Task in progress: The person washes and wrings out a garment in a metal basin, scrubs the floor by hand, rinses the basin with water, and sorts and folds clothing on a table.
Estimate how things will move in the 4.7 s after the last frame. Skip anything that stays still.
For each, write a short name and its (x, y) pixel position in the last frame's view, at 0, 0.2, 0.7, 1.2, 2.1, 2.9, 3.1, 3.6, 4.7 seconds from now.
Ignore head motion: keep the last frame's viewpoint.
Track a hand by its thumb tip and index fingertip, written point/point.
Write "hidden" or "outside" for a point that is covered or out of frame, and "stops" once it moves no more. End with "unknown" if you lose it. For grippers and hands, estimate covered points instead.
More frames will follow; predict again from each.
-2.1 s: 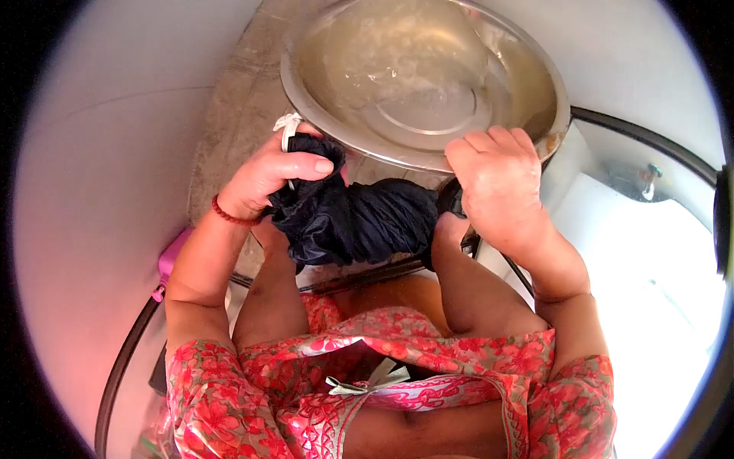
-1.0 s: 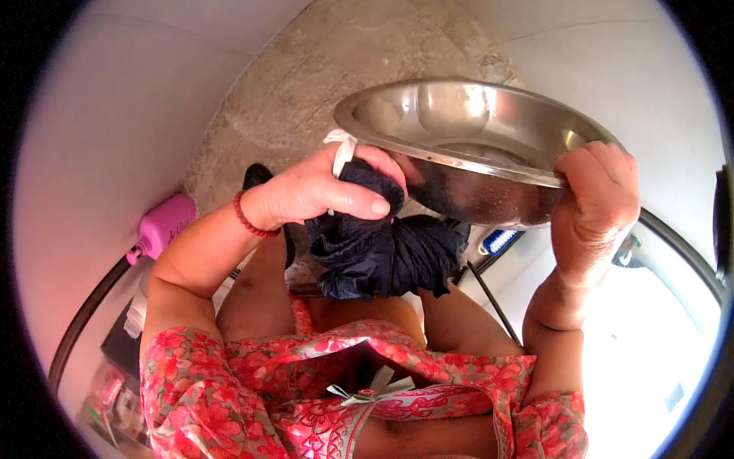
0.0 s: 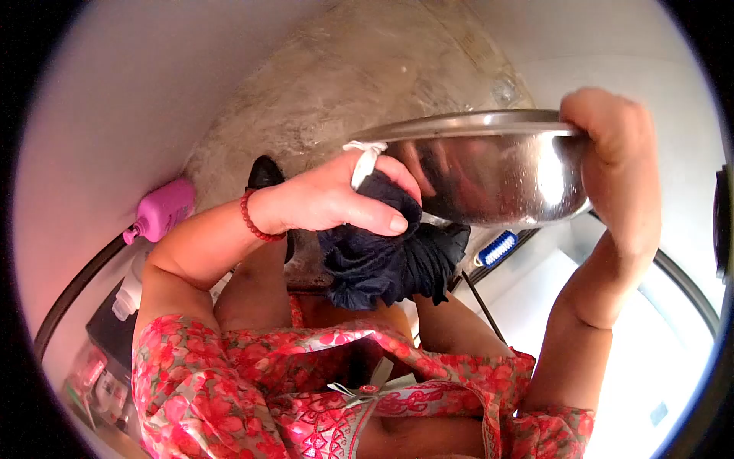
stainless steel basin: (482, 164) (483, 175) (479, 171) (431, 173) (434, 145) (453, 166) stops
dark navy garment: (384, 252) (380, 262) (375, 260) (352, 262) (350, 256) (480, 172) (496, 168) (463, 198) (463, 198)
left hand: (400, 227)/(412, 207) (401, 245)/(412, 222) (402, 237)/(410, 212) (381, 218)/(394, 186) (357, 209)/(361, 203) (421, 72)/(447, 89) (430, 99)/(430, 108) (332, 166)/(320, 144) (325, 100)/(318, 81)
right hand: (571, 128)/(571, 122) (581, 175)/(592, 172) (572, 206)/(581, 212) (496, 248)/(498, 247) (410, 262)/(401, 214) (531, 175)/(512, 144) (518, 162)/(516, 138) (380, 209)/(366, 191) (347, 93)/(342, 66)

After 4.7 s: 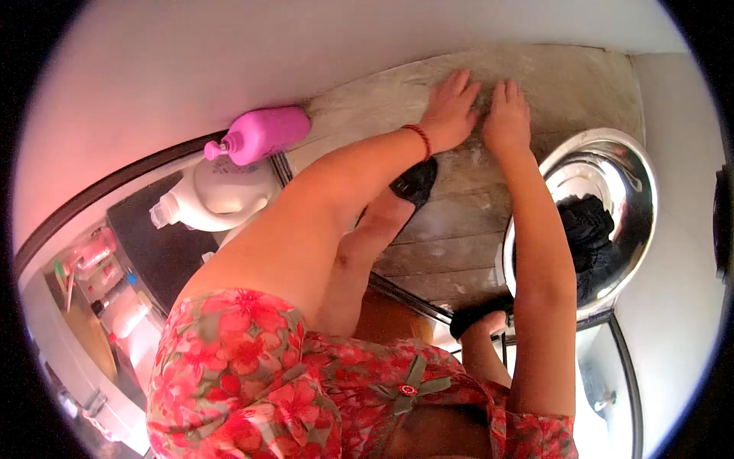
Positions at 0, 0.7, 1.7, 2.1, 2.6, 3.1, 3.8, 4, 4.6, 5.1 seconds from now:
pink pump bottle: (264, 133) (264, 133) (387, 97) (473, 92) stops
left hand: (471, 101)/(473, 79) (339, 175)/(332, 170) (427, 127)/(396, 75) (348, 130)/(315, 112) (379, 118)/(348, 96) (344, 110)/(311, 105) (361, 123)/(337, 101) (361, 119)/(334, 105) (406, 103)/(386, 81) (335, 146)/(310, 143)
right hand: (491, 106)/(499, 80) (379, 164)/(368, 137) (420, 143)/(455, 84) (466, 153)/(484, 123) (427, 164)/(430, 129) (440, 157)/(436, 122) (483, 146)/(502, 121) (480, 151)/(497, 124) (483, 163)/(486, 128) (490, 170)/(490, 133)

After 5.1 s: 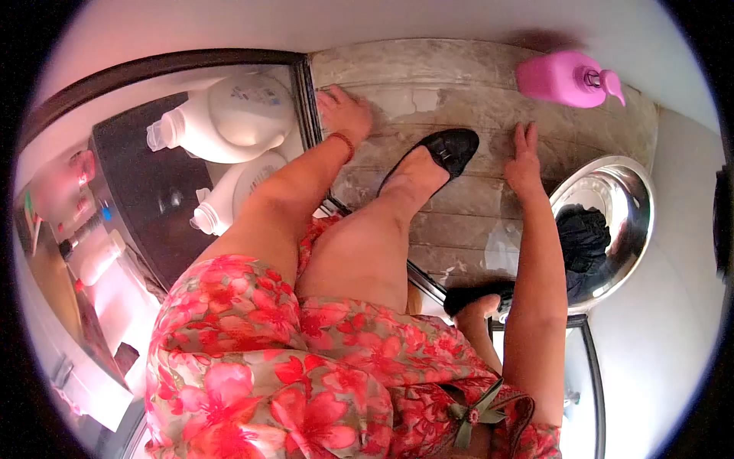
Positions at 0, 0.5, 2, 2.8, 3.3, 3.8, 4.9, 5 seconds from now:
pink pump bottle: (564, 79) (564, 79) (564, 79) (564, 79) (564, 79) (571, 74) (439, 35) (427, 34)
left hand: (358, 94)/(331, 86) (388, 95)/(360, 81) (473, 117)/(465, 87) (471, 109)/(486, 79) (378, 57)/(348, 42) (425, 84)/(416, 50) (403, 75)/(404, 36) (383, 73)/(377, 43)
right hand: (510, 155)/(519, 120) (504, 137)/(509, 107) (469, 116)/(477, 87) (498, 132)/(516, 106) (531, 100)/(566, 87) (538, 80)/(611, 94) (399, 66)/(465, 29) (392, 70)/(433, 25)

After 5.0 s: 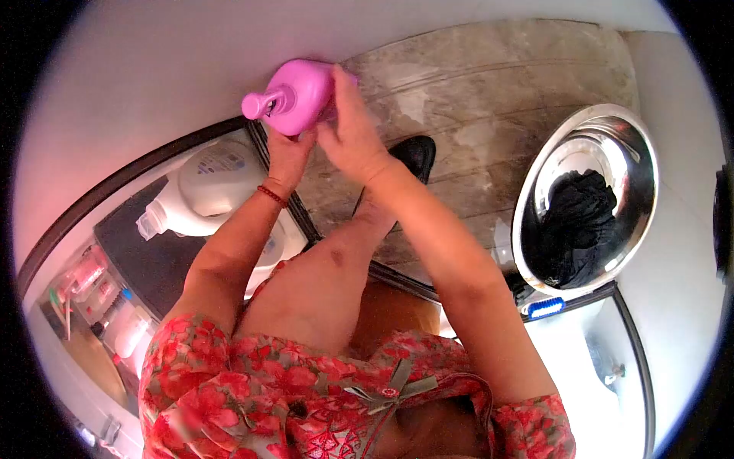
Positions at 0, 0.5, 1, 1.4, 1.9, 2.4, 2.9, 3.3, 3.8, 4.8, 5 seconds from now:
pink pump bottle: (298, 96) (315, 82) stops
left hand: (320, 121)/(306, 95) (372, 111)/(361, 70) (396, 74)/(367, 44) (466, 101)/(476, 78) (400, 101)/(396, 101) (434, 88)/(429, 91) (477, 101)/(476, 98) (422, 85)/(429, 50) (441, 91)/(429, 47) (425, 65)/(431, 31) (416, 73)/(414, 36)
right hand: (313, 123)/(331, 67) (371, 97)/(360, 71) (451, 62)/(454, 40) (501, 78)/(504, 66) (464, 108)/(461, 99) (462, 120)/(464, 114) (467, 103)/(479, 99) (450, 106)/(448, 71) (536, 88)/(531, 65) (449, 104)/(442, 71) (448, 105)/(433, 68)

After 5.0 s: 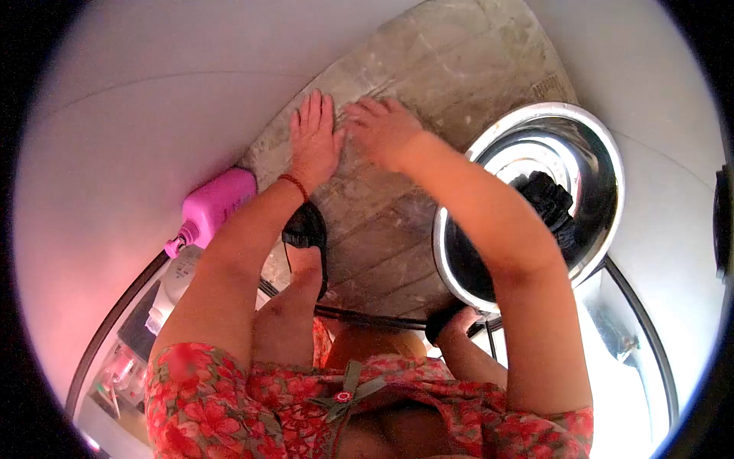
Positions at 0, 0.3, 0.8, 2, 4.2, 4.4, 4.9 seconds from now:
dark navy garment: (544, 209) (544, 209) (544, 209) (544, 209) (544, 209) (544, 209) (495, 204)
left hand: (339, 126)/(326, 94) (344, 123)/(327, 91) (420, 151)/(428, 111) (438, 184)/(439, 187) unknown
right hand: (370, 149)/(349, 119) (465, 82)/(435, 49) (481, 80)/(470, 52) (484, 180)/(483, 176) unknown

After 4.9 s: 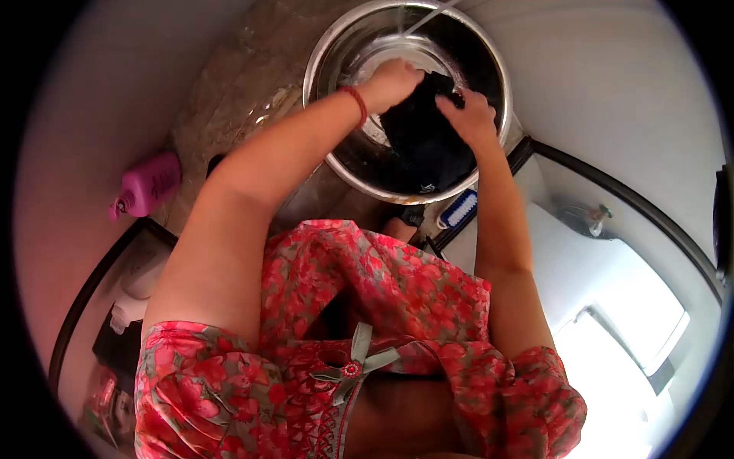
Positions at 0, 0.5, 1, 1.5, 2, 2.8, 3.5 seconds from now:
dark navy garment: (424, 129) (413, 125) (378, 137) (352, 149) (350, 160) (406, 110) (370, 116)
left hand: (424, 72)/(415, 73) (412, 69)/(419, 85) (385, 88)/(401, 101) (354, 123)/(381, 127) (334, 155)/(347, 158) (408, 78)/(424, 67) (338, 136)/(362, 122)
right hand: (440, 99)/(457, 86) (436, 105)/(435, 87) (441, 110)/(425, 72) (483, 87)/(471, 78) (479, 99)/(477, 99) (490, 103)/(439, 65) (405, 133)/(410, 93)

